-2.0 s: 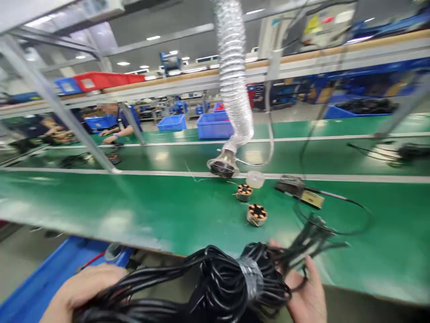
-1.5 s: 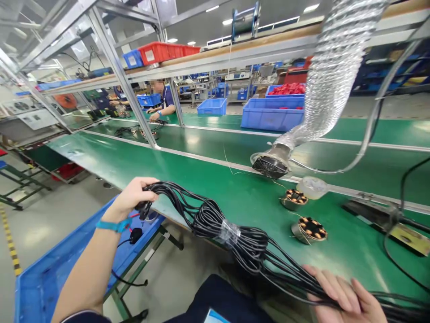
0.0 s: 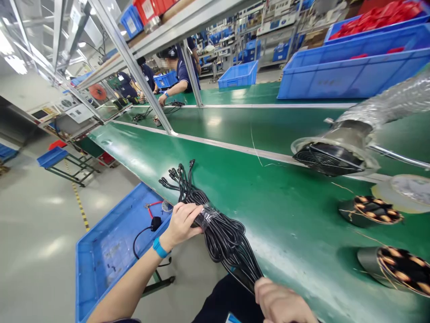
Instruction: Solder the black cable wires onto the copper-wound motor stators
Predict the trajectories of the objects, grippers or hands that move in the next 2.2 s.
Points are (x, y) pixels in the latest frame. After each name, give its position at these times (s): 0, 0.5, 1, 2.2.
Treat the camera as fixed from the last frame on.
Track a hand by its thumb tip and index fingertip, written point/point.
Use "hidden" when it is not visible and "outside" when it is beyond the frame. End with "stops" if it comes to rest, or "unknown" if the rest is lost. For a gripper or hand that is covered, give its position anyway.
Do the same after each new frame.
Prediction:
bundle of black cables: (218, 230) (233, 212) (237, 212) (242, 217)
clear plastic wrap: (207, 216) (220, 199) (222, 198) (219, 204)
left hand: (204, 223)/(203, 207) (219, 212)/(217, 193) (220, 192)/(219, 194) (210, 198)/(196, 207)

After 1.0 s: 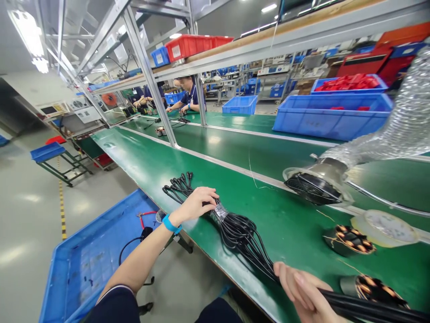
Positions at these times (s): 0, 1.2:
left hand: (217, 207)/(216, 209) (209, 210)/(195, 218)
right hand: (295, 276)/(308, 308) (377, 265)/(379, 298)

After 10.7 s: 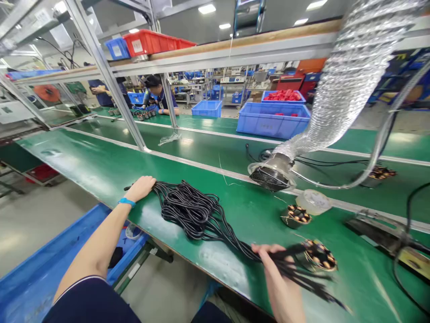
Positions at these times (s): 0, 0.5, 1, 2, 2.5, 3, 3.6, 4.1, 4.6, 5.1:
bundle of black cables: (189, 211) (161, 193) (162, 193) (161, 195) (170, 198) (163, 195) (166, 198) stops
left hand: (152, 185)/(155, 185) (133, 180)/(132, 179) (137, 186)/(140, 176) (215, 211)/(212, 204) (247, 222)/(249, 215) (228, 214)/(222, 218) (260, 192)/(258, 192) (296, 212)/(285, 216) (295, 225)/(289, 221) (307, 206)/(294, 215)
right hand: (261, 250)/(271, 250) (220, 225)/(218, 221) (254, 263)/(240, 255) outside/(287, 318) unknown

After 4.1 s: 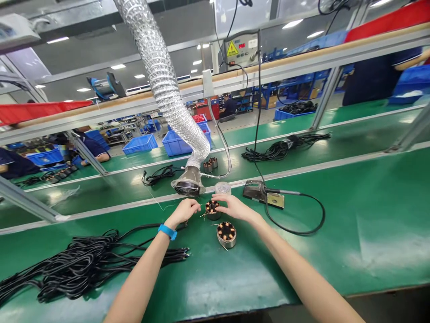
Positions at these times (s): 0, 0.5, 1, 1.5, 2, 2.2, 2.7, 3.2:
left hand: (204, 204)/(201, 211) (204, 215)/(202, 215) (206, 197)/(206, 207) (207, 208)/(210, 214) (212, 229)/(212, 238) (214, 217)/(217, 227) (211, 241)/(211, 248) (214, 219)/(216, 230)
right hand: (215, 210)/(212, 202) (215, 210)/(212, 203) (215, 210)/(211, 203) (214, 211)/(210, 203) (229, 233)/(221, 216) (226, 244)/(218, 222) (223, 243)/(217, 222) (222, 240)/(217, 221)

